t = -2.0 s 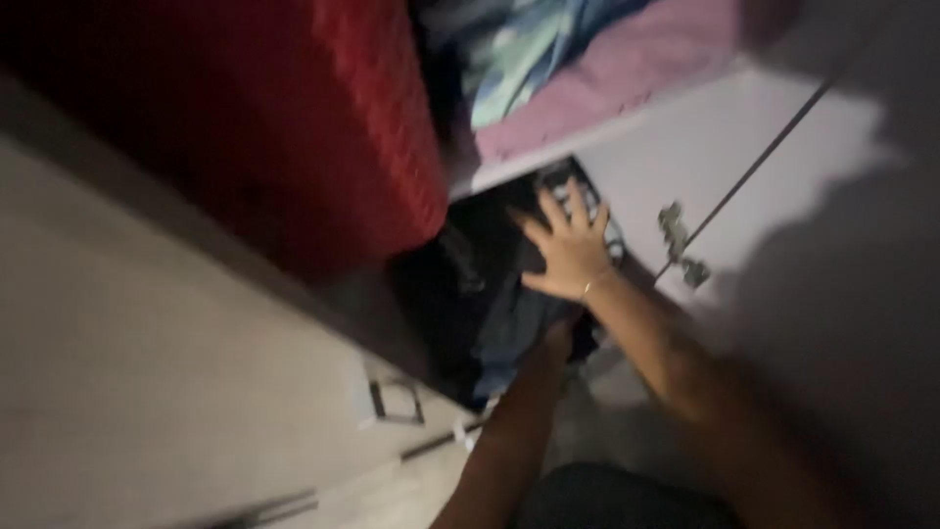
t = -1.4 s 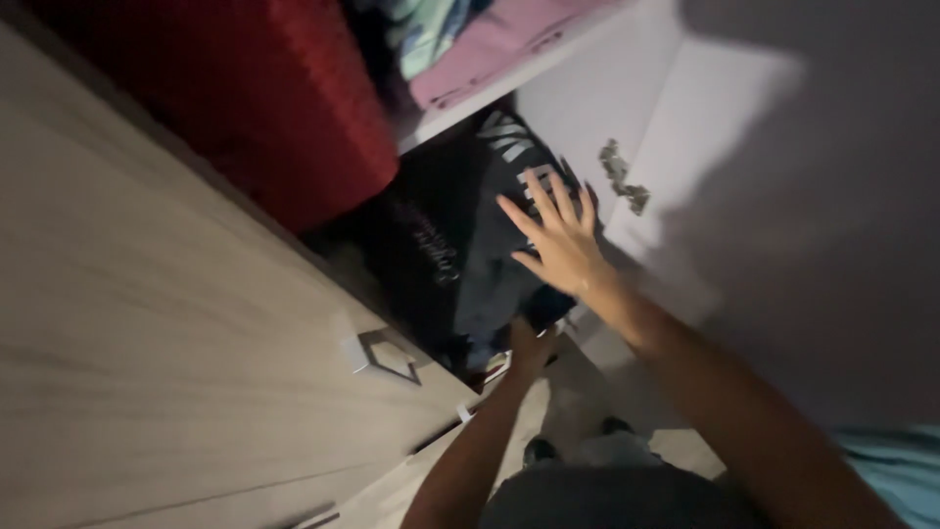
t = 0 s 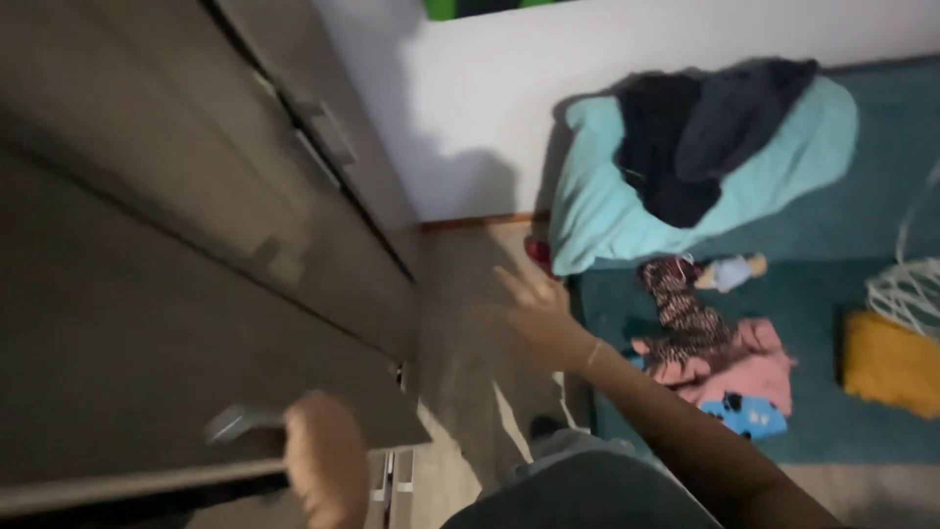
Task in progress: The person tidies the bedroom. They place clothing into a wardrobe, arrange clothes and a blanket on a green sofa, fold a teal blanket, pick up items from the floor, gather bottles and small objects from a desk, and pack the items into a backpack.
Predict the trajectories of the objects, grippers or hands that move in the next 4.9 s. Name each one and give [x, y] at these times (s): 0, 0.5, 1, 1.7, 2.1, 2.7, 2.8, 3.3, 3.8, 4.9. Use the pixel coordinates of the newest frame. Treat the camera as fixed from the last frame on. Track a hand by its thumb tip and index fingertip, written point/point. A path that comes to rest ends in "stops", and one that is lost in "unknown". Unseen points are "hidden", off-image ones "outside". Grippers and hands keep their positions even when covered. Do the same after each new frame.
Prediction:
wooden wardrobe door: [147, 331] [232, 364] [320, 322] [320, 322] hidden hidden hidden hidden hidden hidden
bundle of black and navy clothes: [702, 135] [702, 135] [702, 135] [702, 135] [697, 129] [734, 157] [789, 243] [815, 398] outside outside
left hand: [306, 436]/[297, 414] [241, 472]/[241, 451] unknown
right hand: [504, 354]/[485, 316] [587, 398]/[589, 352] [673, 409]/[677, 360] [734, 299]/[753, 267] [722, 205]/[742, 176] [731, 266]/[797, 254] [745, 275]/[802, 261] [864, 368]/[926, 378] outside unknown

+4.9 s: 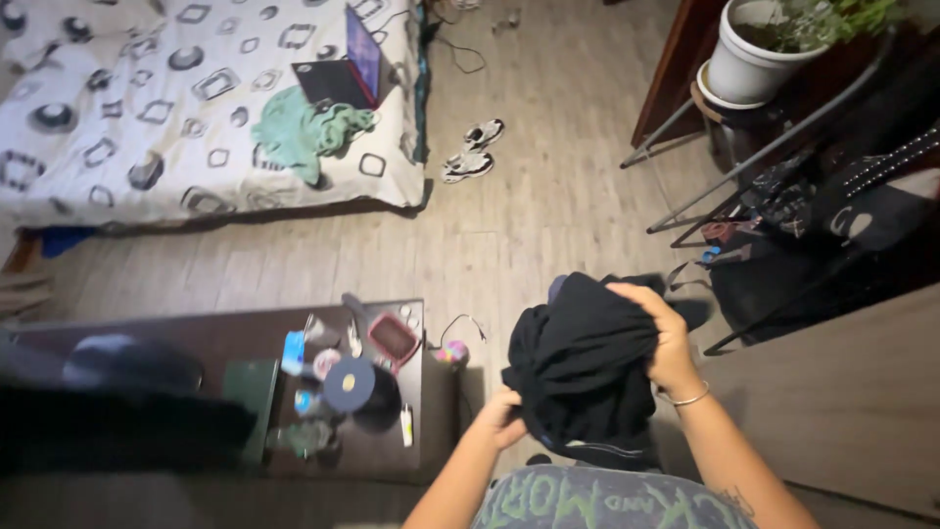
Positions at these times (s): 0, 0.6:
bundle of black and navy clothes: [583, 367] [593, 163]
left hand: [525, 401]/[535, 370] [599, 174]/[579, 117]
right hand: [611, 329]/[615, 291] [586, 97]/[587, 63]

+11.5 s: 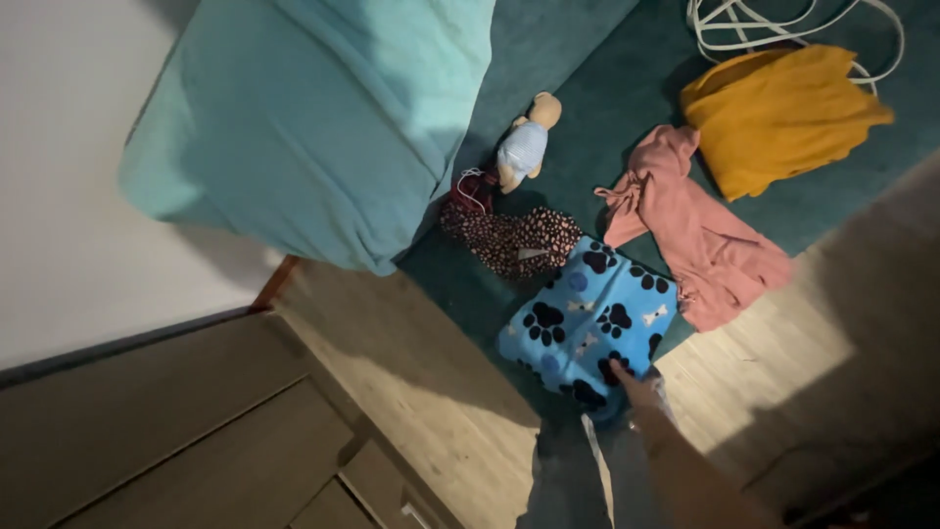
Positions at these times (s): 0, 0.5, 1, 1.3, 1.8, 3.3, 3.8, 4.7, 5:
blue paw-print blanket: [590, 323] [566, 331] [585, 390] [530, 419] [456, 433] [474, 301] stops
dark garment with pink spots: [517, 240] [517, 240] [517, 240] [517, 240] [517, 240] [517, 240] [492, 257] [467, 258] [467, 258]
small teddy bear: [524, 144] [524, 144] [524, 144] [524, 144] [524, 144] [524, 144] [524, 144] [596, 141] [553, 109]
right hand: [611, 362]/[633, 363] [603, 370]/[586, 369] [612, 446]/[602, 432] [546, 482]/[543, 469] [572, 307]/[570, 287] [543, 293]/[549, 285] [532, 204]/[541, 186] [570, 148]/[583, 145] [549, 129]/[557, 123]

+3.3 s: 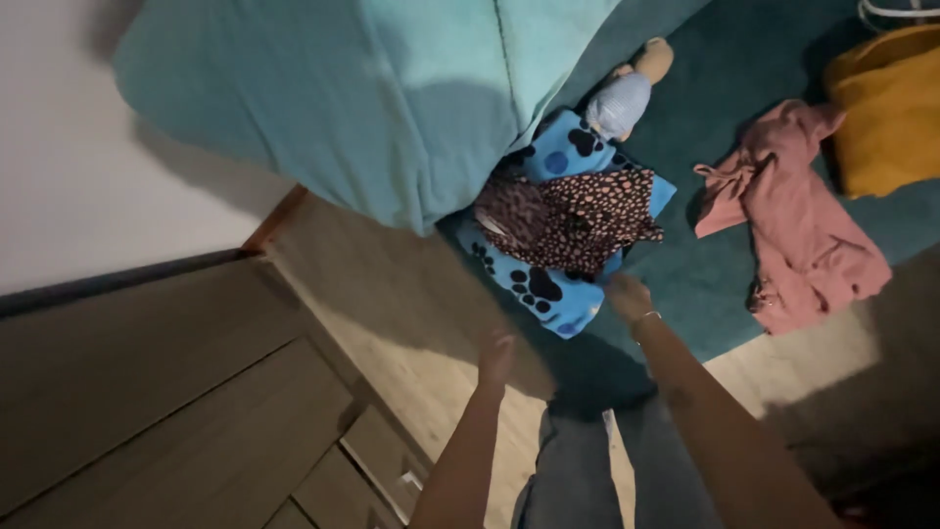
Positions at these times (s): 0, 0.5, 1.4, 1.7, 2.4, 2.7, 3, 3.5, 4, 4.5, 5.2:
dark garment with pink spots: [573, 217] [565, 243] [544, 243] stops
small teddy bear: [626, 97] [626, 97] [753, 123] [668, 74] [652, 77] [661, 100] [665, 113] [611, 94] [605, 95] [605, 95] hidden
white wired earphones: hidden hidden [552, 151] [554, 144] [549, 247] [593, 418] [590, 422] [573, 441] [576, 440] outside outside
left hand: [509, 334]/[506, 326] [565, 245]/[542, 206] [546, 195]/[542, 188] [551, 182]/[541, 170] [534, 312]/[539, 300] [587, 456]/[584, 443] [575, 474]/[579, 464] [571, 488]/[575, 478] [583, 484]/[589, 478] outside outside
right hand: [606, 287]/[610, 277] [623, 187]/[633, 166] [720, 128]/[726, 126] [662, 97]/[668, 92] [655, 142]/[686, 95] [653, 64]/[678, 39] [646, 60]/[677, 47] [598, 73]/[618, 35] [635, 359]/[611, 308] outside outside

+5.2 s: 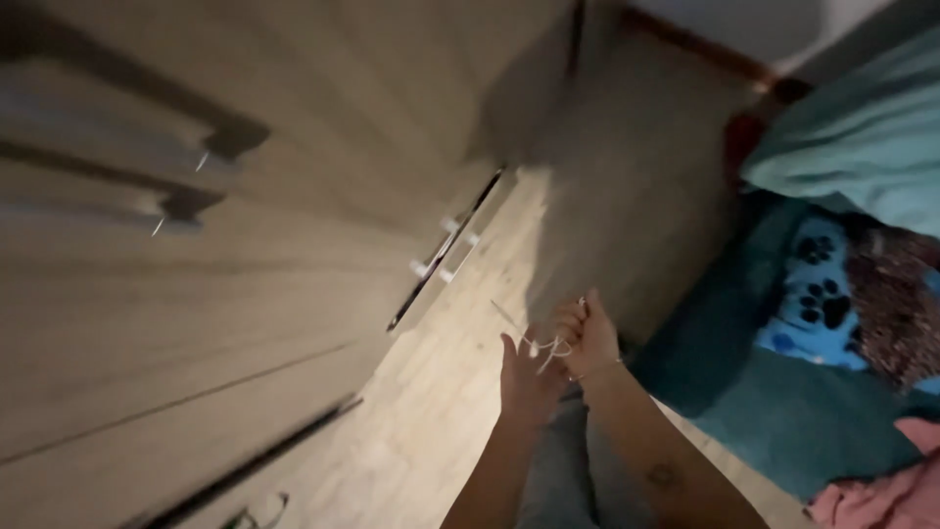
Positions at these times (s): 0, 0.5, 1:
white wired earphones: [540, 345] [475, 283] [532, 252]
left hand: [511, 337]/[540, 325] [486, 293]/[516, 280] [494, 292]/[476, 284]
right hand: [593, 291]/[579, 310] [503, 277]/[496, 279] [545, 236]/[552, 251]

